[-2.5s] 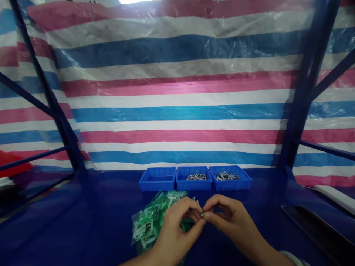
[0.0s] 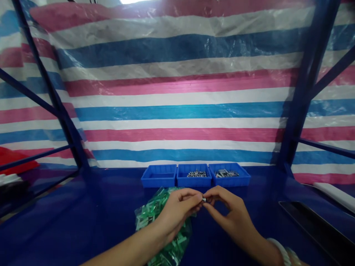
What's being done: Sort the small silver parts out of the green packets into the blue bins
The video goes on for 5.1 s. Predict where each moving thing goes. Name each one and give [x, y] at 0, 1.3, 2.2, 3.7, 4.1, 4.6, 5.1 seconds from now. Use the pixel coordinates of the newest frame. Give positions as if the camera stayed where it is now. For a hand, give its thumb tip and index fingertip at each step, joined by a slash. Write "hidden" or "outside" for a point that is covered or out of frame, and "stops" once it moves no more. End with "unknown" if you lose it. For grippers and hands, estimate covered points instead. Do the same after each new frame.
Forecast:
small silver part: [204, 199] [195, 160] hidden hidden hidden hidden hidden
small silver part: hidden [195, 200] hidden [205, 196] hidden hidden hidden
small silver part: hidden hidden hidden hidden [193, 199] [198, 197] [202, 194]
left hand: [204, 196]/[204, 199] [197, 163]/[196, 163] [205, 193]/[206, 195] [206, 198]/[207, 195] [197, 169]/[200, 166] [199, 196]/[198, 196] [202, 197]/[203, 198]
right hand: [205, 204]/[203, 200] [217, 179]/[211, 192] [215, 183]/[210, 184] [205, 196]/[207, 212] [213, 183]/[208, 193] [210, 189]/[206, 194] [214, 185]/[211, 191]

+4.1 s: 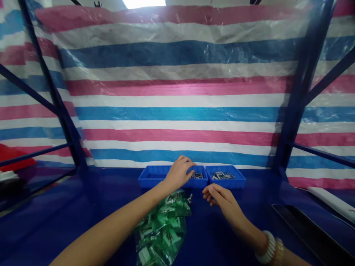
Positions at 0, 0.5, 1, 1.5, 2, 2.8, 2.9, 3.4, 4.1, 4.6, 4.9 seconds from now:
small silver part: [190, 199] [194, 197] [199, 195] [203, 193] [201, 199] hidden hidden hidden hidden hidden hidden
small silver part: hidden hidden hidden hidden hidden [192, 198] [193, 198] [196, 198] [202, 199] [200, 197] [193, 164]
left hand: [194, 171]/[198, 167] [196, 197]/[195, 197] [198, 198]/[200, 199] [201, 196]/[202, 189] [203, 204]/[198, 197] [195, 172]/[197, 171] [197, 191]/[198, 190] [198, 200]/[202, 200] [200, 200]/[198, 192] [201, 200]/[201, 196] [198, 165]/[200, 161]
right hand: [209, 185]/[204, 194] [206, 190]/[202, 195] [210, 186]/[207, 192] [207, 196]/[203, 191] [202, 198]/[202, 203] [208, 186]/[203, 192] [207, 186]/[203, 191] [211, 183]/[206, 188] [204, 200]/[202, 202] [200, 198]/[200, 213] [206, 189]/[202, 195]

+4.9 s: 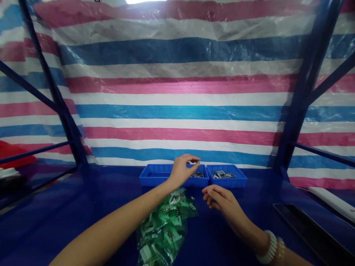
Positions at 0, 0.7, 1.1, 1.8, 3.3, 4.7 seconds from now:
small silver part: [192, 199] [197, 201] [200, 202] [201, 201] hidden hidden
pile of green packets: [164, 225] [164, 225] [164, 225] [164, 225] [150, 232] [151, 230]
left hand: [199, 164]/[201, 160] [197, 199]/[200, 198] [202, 205]/[197, 197] [205, 207]/[202, 201] [164, 191]/[169, 182] [161, 230]/[167, 195]
right hand: [206, 188]/[203, 194] [208, 189]/[205, 189] [203, 203]/[199, 202] [201, 198]/[202, 209] [162, 265]/[158, 225] [191, 189]/[183, 184]

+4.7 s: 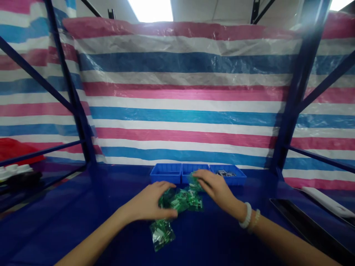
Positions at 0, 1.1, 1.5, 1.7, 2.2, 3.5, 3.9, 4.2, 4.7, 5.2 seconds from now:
pile of green packets: [176, 207] [187, 192] stops
small green packet: hidden [203, 193] [200, 202] [201, 201] [201, 200] [174, 170] [174, 170] [174, 170] [174, 170] hidden
small green packet: hidden hidden hidden hidden hidden [192, 181] [202, 185] [201, 192] [208, 190] [191, 170]
left hand: [176, 215]/[178, 188] [200, 196]/[195, 188] [197, 198]/[191, 200] [198, 204]/[197, 201] [189, 197]/[195, 193] [189, 181]/[193, 182] [196, 182]/[196, 188] [198, 184]/[198, 189] [200, 206]/[203, 212] [187, 176]/[185, 174]
right hand: [200, 182]/[193, 178] [207, 186]/[205, 175] [204, 201]/[200, 193] [207, 205]/[207, 202] [213, 201]/[209, 185] [215, 187]/[211, 184] [206, 196]/[205, 196] [205, 200]/[206, 203] [221, 197]/[217, 202] [215, 188]/[212, 180]

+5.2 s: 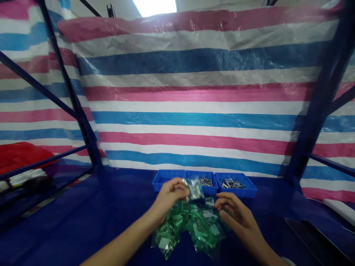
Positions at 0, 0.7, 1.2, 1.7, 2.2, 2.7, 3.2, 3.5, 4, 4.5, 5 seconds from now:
small green packet: [193, 189] [178, 181] [178, 180] [178, 180] [178, 180] [178, 180] hidden hidden hidden hidden hidden
small green packet: [226, 218] [226, 218] [227, 212] [210, 218] [211, 220] [173, 162] [178, 178] stops
small green packet: [210, 202] [210, 202] [210, 202] [210, 202] [210, 202] [210, 202] [210, 202] [212, 203] [209, 208] [209, 217] [213, 221]
left hand: [189, 190]/[188, 188] [175, 177]/[173, 174] [176, 177]/[175, 174] [211, 219]/[207, 211] [200, 238]/[207, 253] [171, 164]/[170, 160] [176, 176]/[174, 174] [176, 174]/[177, 166] [205, 208]/[201, 203] [211, 218]/[203, 219] [200, 234]/[213, 241]
right hand: [220, 210]/[218, 198] [221, 202]/[220, 202] [228, 216]/[231, 212] [212, 223]/[209, 218] [226, 226]/[219, 230] [225, 202]/[222, 196] [221, 207]/[214, 202] [219, 209]/[209, 204] [215, 211]/[218, 216] [216, 211]/[210, 209] [224, 225]/[222, 238]

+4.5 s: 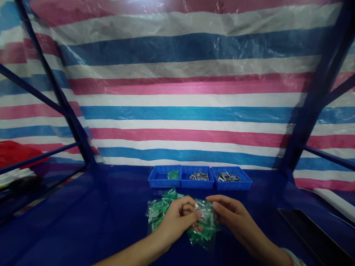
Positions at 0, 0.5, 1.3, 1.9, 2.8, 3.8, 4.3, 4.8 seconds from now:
small green packet: [204, 213] [207, 216] [174, 175] [175, 175] [172, 175] hidden hidden hidden
small green packet: hidden hidden hidden [209, 202] [204, 217] [172, 171] [176, 175] [173, 177]
left hand: [205, 213]/[198, 214] [195, 229]/[208, 236] [176, 172]/[175, 169] [173, 171]/[172, 168] [196, 213]/[198, 213] [171, 165]/[170, 164] [174, 170]/[174, 166] [196, 216]/[194, 208]
right hand: [211, 206]/[205, 203] [219, 219]/[216, 233] [216, 196]/[213, 192] [214, 202]/[207, 201] [210, 217]/[212, 219] [218, 196]/[215, 193] [208, 214]/[205, 202] [202, 217]/[205, 211]

